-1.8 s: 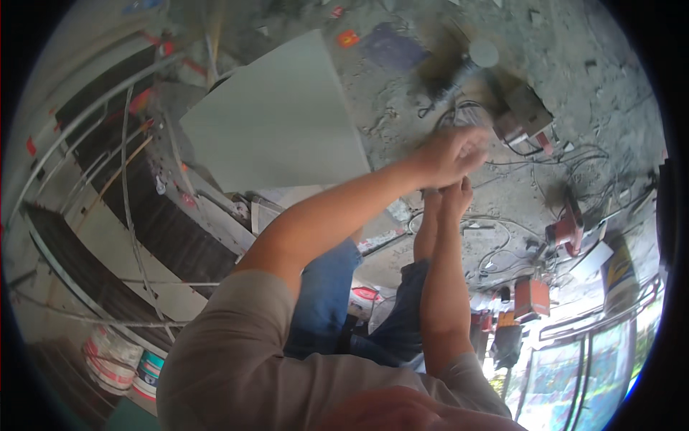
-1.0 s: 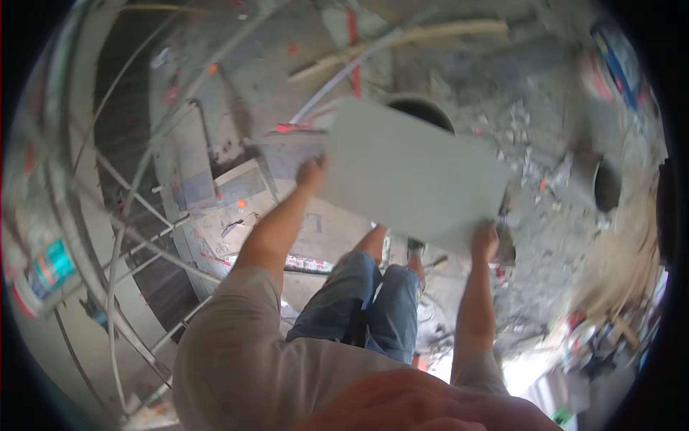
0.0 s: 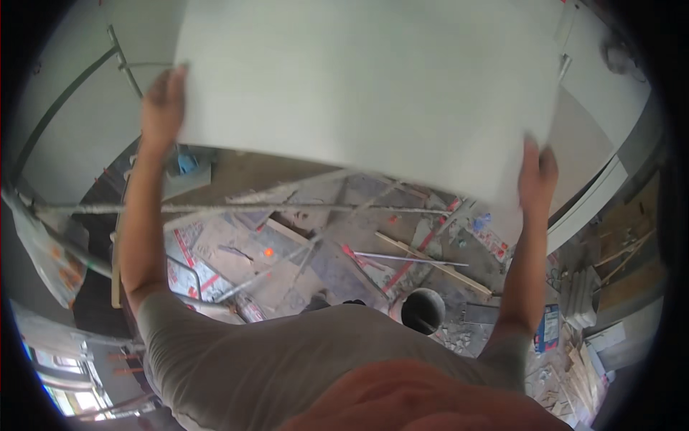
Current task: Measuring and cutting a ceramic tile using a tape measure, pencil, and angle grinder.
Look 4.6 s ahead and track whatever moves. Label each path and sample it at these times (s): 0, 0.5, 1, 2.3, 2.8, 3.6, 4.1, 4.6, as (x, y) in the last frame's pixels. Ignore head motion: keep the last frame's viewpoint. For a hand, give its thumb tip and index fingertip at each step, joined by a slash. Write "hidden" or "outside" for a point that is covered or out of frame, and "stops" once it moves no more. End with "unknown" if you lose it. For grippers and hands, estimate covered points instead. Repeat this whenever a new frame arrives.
large pale grey ceramic tile: (368, 86) (268, 18) (361, 7) hidden hidden hidden hidden hidden
left hand: (180, 73)/(184, 81) (174, 46)/(161, 70) (246, 102)/(259, 99) (466, 389)/(463, 386) outside outside unknown
right hand: (528, 141)/(530, 141) (382, 18)/(397, 22) (388, 241)/(400, 235) outside/(349, 429) outside outside unknown

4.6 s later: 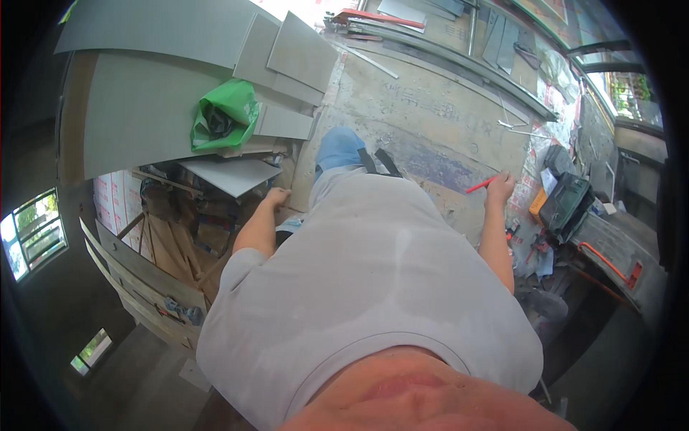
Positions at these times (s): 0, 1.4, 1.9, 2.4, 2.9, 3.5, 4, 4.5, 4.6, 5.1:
large pale grey ceramic tile: (303, 52) (312, 72) (373, 46) (469, 96) (529, 202) (532, 313) (487, 360) (447, 398) (445, 399) (434, 401)
left hand: (290, 189)/(289, 195) (315, 65)/(314, 65) (367, 41)/(360, 38) (480, 96)/(474, 91) (560, 224)/(562, 217) (536, 344)/(537, 338) (488, 389)/(489, 386) (451, 417)/(450, 414) (447, 419)/(446, 416) (431, 422)/(432, 415)
right hand: (504, 175)/(498, 175) (389, 201)/(389, 204) (352, 221)/(345, 222) (403, 279)/(398, 277) (411, 254)/(409, 255) (430, 378)/(427, 374) (410, 337)/(410, 334) (418, 376)/(418, 372) (409, 385)/(409, 381) (433, 425)/(430, 422)

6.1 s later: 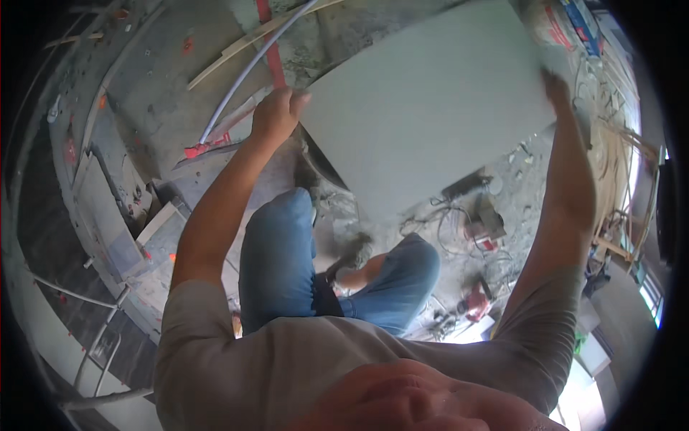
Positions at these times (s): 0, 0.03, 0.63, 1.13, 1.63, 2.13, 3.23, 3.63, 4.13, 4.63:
large pale grey ceramic tile: (431, 108) (433, 115) (369, 122) (361, 135) (367, 139) (365, 116) (359, 113) stops
white measuring tape strip: (248, 68) (248, 68) (248, 68) (248, 68) (235, 71) (223, 75) (358, 210) (330, 160) (315, 92) (312, 63)
red pencil: hidden hidden hidden hidden hidden hidden (429, 227) (446, 230) hidden hidden
left hand: (317, 96)/(302, 99) (315, 94)/(299, 98) (249, 58)/(245, 57) (228, 110)/(220, 97) (246, 118)/(239, 114) (193, 140)/(190, 149) (224, 186)/(219, 181) (224, 163)/(225, 156) (225, 103)/(225, 101) (224, 86)/(227, 80)
right hand: (555, 72)/(558, 76) (547, 81)/(552, 86) (492, 165)/(494, 179) (482, 164)/(484, 169) (485, 164)/(487, 173) (478, 158)/(484, 168) (432, 200)/(424, 206) (466, 185)/(457, 189) (445, 123)/(454, 116) (451, 90)/(462, 87)

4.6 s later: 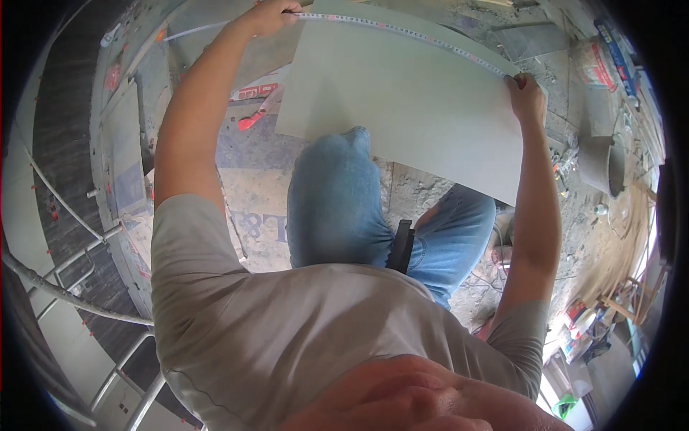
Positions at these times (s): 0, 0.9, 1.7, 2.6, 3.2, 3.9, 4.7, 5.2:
white measuring tape strip: (382, 26) (390, 20) (396, 18) (394, 14) (402, 15) (414, 18) (419, 92) (411, 138)
red pencil: hidden hidden (534, 153) (547, 185) (575, 137) (578, 121) (562, 181) (547, 219)
left hand: (294, 20)/(297, 19) (303, 11)/(302, 10) (305, 10)/(304, 9) (302, 10)/(300, 8) (290, 4)/(291, 3) (293, 3)/(293, 4) (271, 70)/(266, 73) (257, 112)/(258, 110)
right hand: (508, 79)/(518, 81) (523, 82)/(531, 82) (539, 142)/(552, 124) (549, 165)/(539, 152) (562, 112)/(556, 108) (555, 97)/(549, 95) (547, 160)/(540, 155) (537, 198)/(532, 190)

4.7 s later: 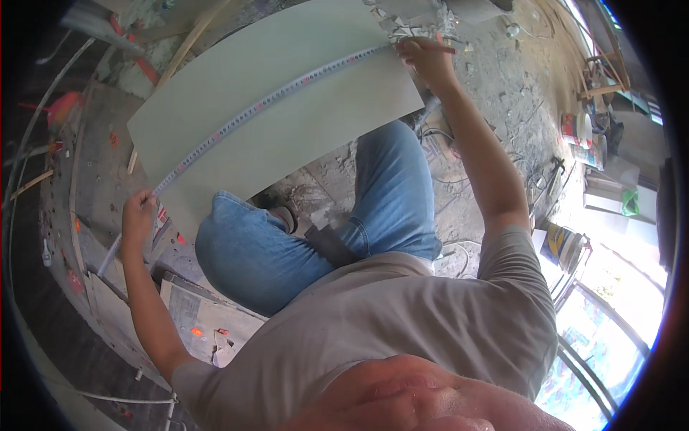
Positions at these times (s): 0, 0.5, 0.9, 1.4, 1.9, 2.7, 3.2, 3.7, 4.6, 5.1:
large pale grey ceramic tile: (269, 102) (269, 102) (269, 102) (269, 102) (269, 102) (255, 107) (260, 99) (276, 112) (268, 108) (280, 106)
white measuring tape strip: (248, 112) (273, 153) (276, 162) (278, 167) (205, 112) hidden hidden hidden hidden hidden
red pencil: (433, 47) (453, 93) (455, 106) (459, 109) (482, 141) (411, 177) (412, 175) (413, 173) (413, 173) hidden
red and grey electric tile cutter: hidden (487, 137) (487, 137) (487, 137) (487, 137) (487, 137) (487, 137) (487, 137) (470, 132) (487, 45)
left hand: (151, 201)/(151, 205) (170, 236)/(170, 233) (171, 240)/(171, 237) (172, 242)/(172, 239) (153, 240)/(154, 237) (166, 197)/(157, 195) (163, 138)/(143, 120) (296, 38)/(284, 16) (284, 35)/(271, 16) (279, 33)/(268, 19)
right hand: (406, 44)/(398, 47) (428, 84)/(419, 80) (432, 95)/(424, 92) (437, 101)/(428, 96) (462, 129)/(454, 126) (408, 187)/(406, 190) (391, 86)/(383, 98) (422, 121)/(416, 127) (491, 130)/(472, 122) (517, 45)/(488, 29)

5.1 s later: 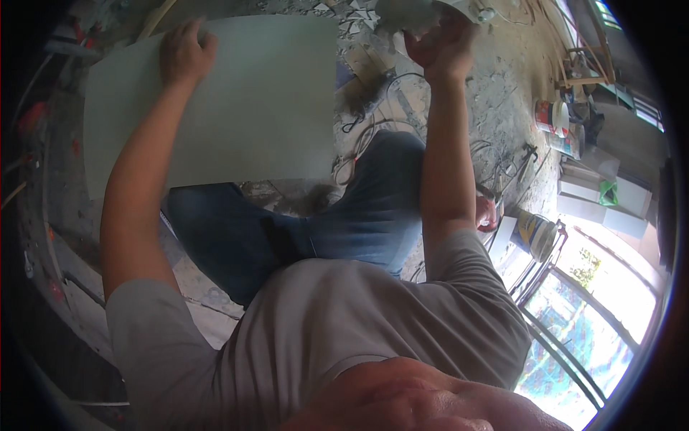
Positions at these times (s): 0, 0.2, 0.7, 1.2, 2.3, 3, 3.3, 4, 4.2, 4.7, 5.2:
red and grey electric tile cutter: (428, 22) (401, 28) (377, 35) (374, 31) (378, 34) (377, 30) (378, 30) (377, 31) (377, 30) (381, 32) (379, 36)
right hand: (464, 18)/(427, 3) (451, 21)/(410, 7) (427, 11)/(384, 6) (425, 8)/(382, 4) (423, 8)/(386, 2) (421, 7)/(384, 1) (423, 8)/(384, 0) (422, 8)/outside (421, 7)/outside (425, 8)/(388, 1) (427, 10)/(385, 2)

